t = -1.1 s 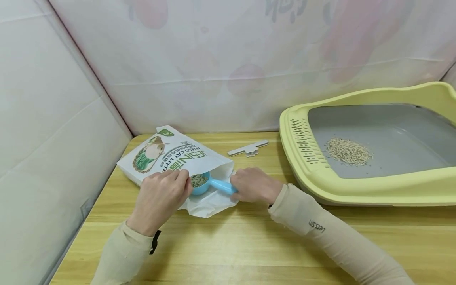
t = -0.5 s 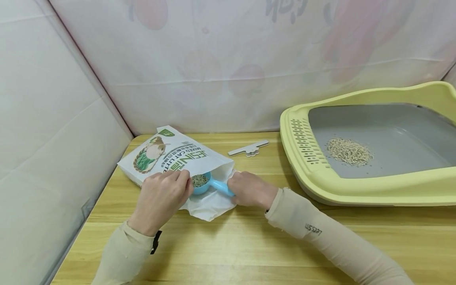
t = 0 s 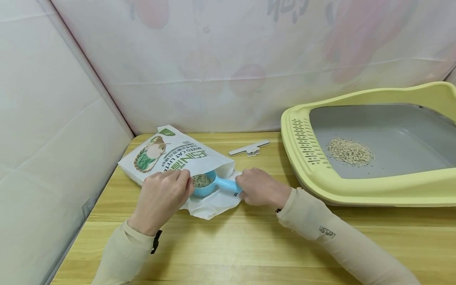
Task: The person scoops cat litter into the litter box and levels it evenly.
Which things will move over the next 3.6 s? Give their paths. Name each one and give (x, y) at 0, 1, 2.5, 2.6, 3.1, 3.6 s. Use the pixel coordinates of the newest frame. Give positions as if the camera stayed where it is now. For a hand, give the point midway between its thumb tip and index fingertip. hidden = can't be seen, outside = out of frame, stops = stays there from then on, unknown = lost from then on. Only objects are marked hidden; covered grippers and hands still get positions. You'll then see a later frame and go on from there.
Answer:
blue plastic scoop: (212, 183) (220, 176) (233, 172) (234, 172) (238, 172) (243, 170)
right hand: (249, 194) (264, 185) (282, 177) (283, 177) (292, 173) (296, 170)

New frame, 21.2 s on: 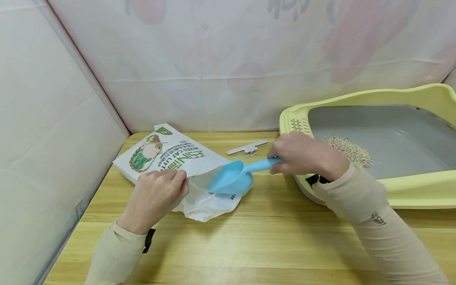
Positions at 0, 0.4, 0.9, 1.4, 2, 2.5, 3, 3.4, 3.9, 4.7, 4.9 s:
blue plastic scoop: (239, 174) (232, 177) (224, 178) (214, 179) (209, 179) (207, 178) (205, 179) (206, 179) (206, 179) (212, 178) (213, 178)
right hand: (282, 172) (273, 177) (264, 180) (252, 184) (241, 185) (238, 184) (238, 186) (240, 189) (239, 189) (250, 186) (251, 186)

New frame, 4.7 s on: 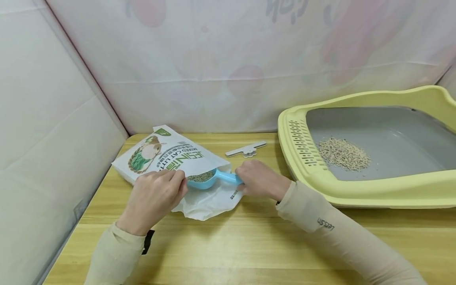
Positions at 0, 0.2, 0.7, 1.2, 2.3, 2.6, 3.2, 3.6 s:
blue plastic scoop: (210, 178) (211, 178) (214, 175) (217, 171) (224, 173) (229, 173) (237, 171) (247, 165)
right hand: (248, 186) (250, 186) (254, 183) (258, 180) (271, 176) (278, 174) (288, 167) (298, 159)

